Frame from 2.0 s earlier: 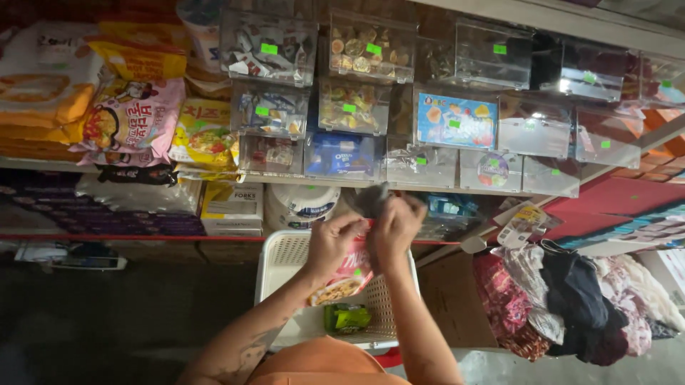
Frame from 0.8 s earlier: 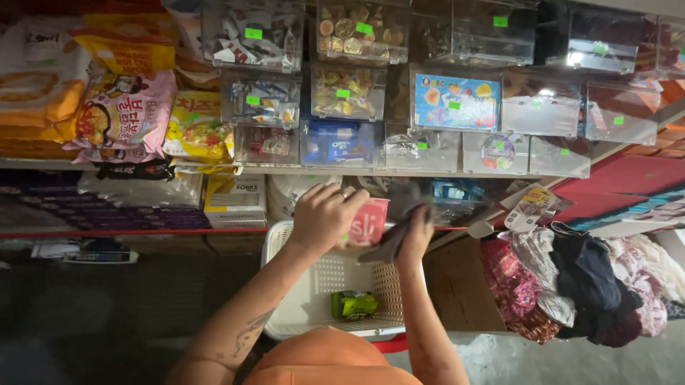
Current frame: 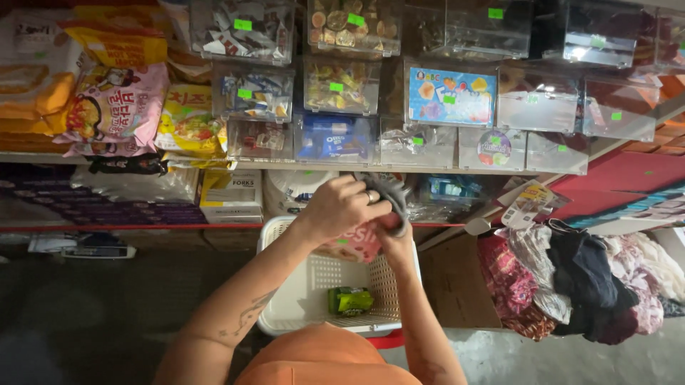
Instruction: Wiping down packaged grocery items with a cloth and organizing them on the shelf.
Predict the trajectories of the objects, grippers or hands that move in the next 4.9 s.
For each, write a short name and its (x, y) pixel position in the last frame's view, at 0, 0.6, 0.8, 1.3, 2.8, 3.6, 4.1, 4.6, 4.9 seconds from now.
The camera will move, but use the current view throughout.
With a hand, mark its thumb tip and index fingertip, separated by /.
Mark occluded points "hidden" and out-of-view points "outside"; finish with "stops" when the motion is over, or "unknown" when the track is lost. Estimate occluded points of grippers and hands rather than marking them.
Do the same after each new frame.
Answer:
pink muesli bag: (356, 240) (371, 209) (360, 209) (360, 210) (370, 199) (354, 215) (343, 229) (346, 234) (345, 211)
gray cleaning cloth: (390, 201) (427, 193) (446, 199) (358, 186) (385, 250) (395, 223) (368, 274) (385, 205) (387, 224)
left hand: (379, 210)/(380, 208) (322, 220)/(356, 230) (321, 213)/(354, 219) (336, 210)/(361, 210) (332, 205)/(353, 202) (334, 195)/(363, 202) (344, 212)/(363, 197) (341, 222)/(353, 203) (316, 196)/(334, 199)
right hand: (377, 230)/(378, 218) (418, 191)/(408, 194) (445, 202)/(431, 198) (353, 203)/(351, 171) (410, 217)/(400, 204) (389, 191)/(388, 171) (371, 231)/(362, 221) (361, 220)/(368, 200) (368, 224)/(362, 212)

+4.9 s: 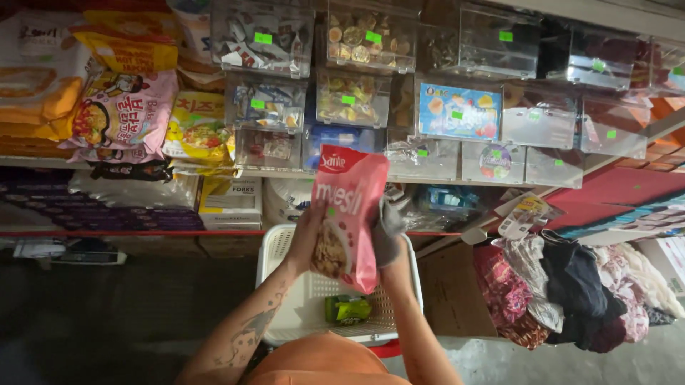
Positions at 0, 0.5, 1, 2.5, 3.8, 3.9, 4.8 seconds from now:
pink muesli bag: (347, 217) (355, 198) (358, 192) (356, 186) (355, 197) (351, 191) (357, 214)
gray cleaning cloth: (387, 230) (404, 212) (409, 203) (352, 239) (389, 204) (372, 242) (391, 233)
left hand: (317, 202)/(335, 205) (319, 192)/(323, 187) (323, 216)/(330, 183) (316, 211)/(317, 201) (316, 202)/(329, 201) (308, 200)/(324, 201) (342, 208)/(332, 182)
right hand: (370, 230)/(363, 218) (397, 224)/(398, 201) (400, 219)/(408, 199) (367, 252)/(368, 241) (386, 201)/(398, 182) (385, 227)/(382, 216) (369, 251)/(377, 219)

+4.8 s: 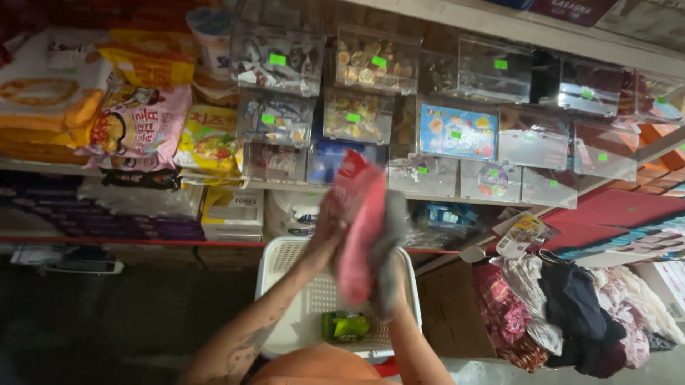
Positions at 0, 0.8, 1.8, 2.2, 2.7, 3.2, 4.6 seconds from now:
pink muesli bag: (359, 227) (334, 247) (351, 240) (345, 227) outside outside outside
gray cleaning cloth: (391, 246) (382, 176) (399, 282) (377, 266) (550, 109) outside (417, 21)
left hand: (344, 220)/(334, 195) (344, 223)/(355, 197) (329, 217)/(320, 232) (328, 218)/(318, 211) outside unknown
right hand: (369, 263)/(377, 232) (352, 223)/(367, 186) (400, 237)/(400, 226) (381, 233)/(382, 225) outside outside outside

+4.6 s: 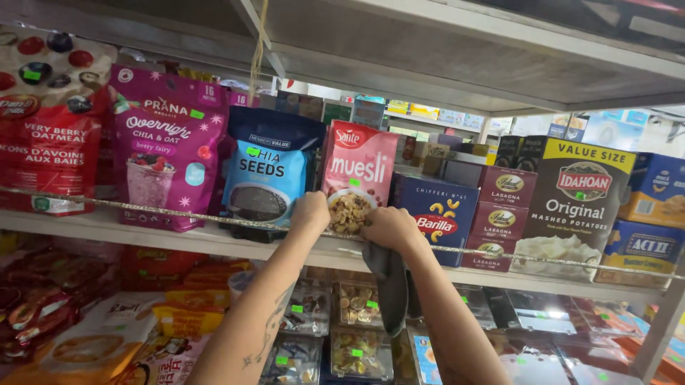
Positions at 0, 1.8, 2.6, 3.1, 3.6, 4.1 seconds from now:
gray cleaning cloth: (390, 280) outside outside outside outside outside
left hand: (319, 207)/(321, 206) outside outside outside outside outside
right hand: (362, 231)/(373, 227) outside outside outside outside outside

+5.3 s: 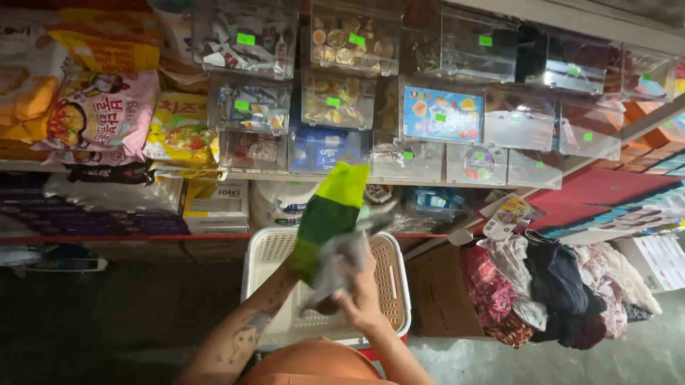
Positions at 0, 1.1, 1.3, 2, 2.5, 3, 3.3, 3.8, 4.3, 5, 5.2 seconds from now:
gray cleaning cloth: (340, 265) (413, 212) (429, 219) (421, 204) (369, 192) (373, 207) (347, 263) (424, 223) (426, 207) (382, 235) (404, 200)
green chia shots pouch: (327, 219) (366, 243) (352, 226) (366, 227) (355, 253) (377, 221) (366, 216) (369, 241) (372, 219) (343, 205) (350, 215)
left hand: (339, 223)/(335, 203) (344, 251)/(356, 231) (343, 245)/(339, 213) (336, 222)/(360, 221) (338, 224)/(342, 221) (342, 230)/(351, 224) (335, 231)/(338, 227) (339, 225)/(351, 232) (365, 240)/(338, 180) (320, 206)/(329, 192) (326, 210)/(341, 209)
right hand: (337, 286)/(342, 249) (414, 198)/(404, 193) (412, 224)/(411, 216) (423, 205)/(423, 194) (359, 215)/(374, 183) (356, 227)/(371, 203) (363, 276)/(367, 249) (419, 214)/(415, 202) (421, 202)/(416, 191) (371, 261)/(379, 229) (386, 225)/(381, 214)

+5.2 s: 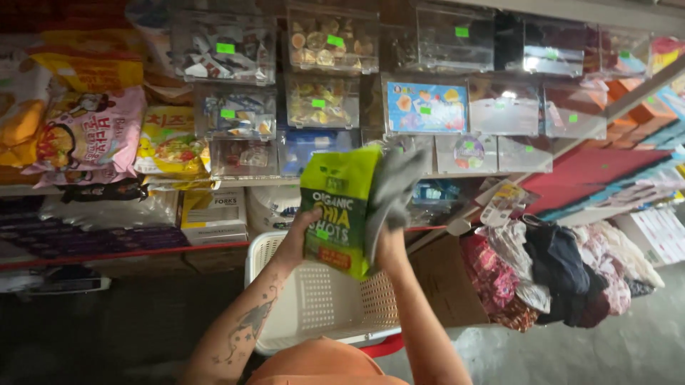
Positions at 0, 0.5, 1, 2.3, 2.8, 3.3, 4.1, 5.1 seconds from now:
gray cleaning cloth: (393, 196) (400, 235) (367, 224) (392, 233) (392, 233) (405, 223) (340, 224) (416, 236)
green chia shots pouch: (339, 212) (346, 214) (332, 243) (357, 201) (350, 206) (359, 222) (365, 173) (345, 199)
left hand: (316, 209)/(332, 207) (342, 225)/(314, 174) (313, 217)/(332, 214) (359, 248)/(338, 192) (339, 228)/(324, 202) (333, 243)/(333, 200) (326, 214)/(329, 200) (317, 212)/(324, 190)
right hand: (377, 220)/(372, 211) (382, 241)/(375, 230) (354, 218)/(357, 191) (370, 209)/(384, 193) (363, 225)/(383, 201) (408, 197)/(410, 184) (348, 216)/(368, 186) (448, 224)/(462, 205)

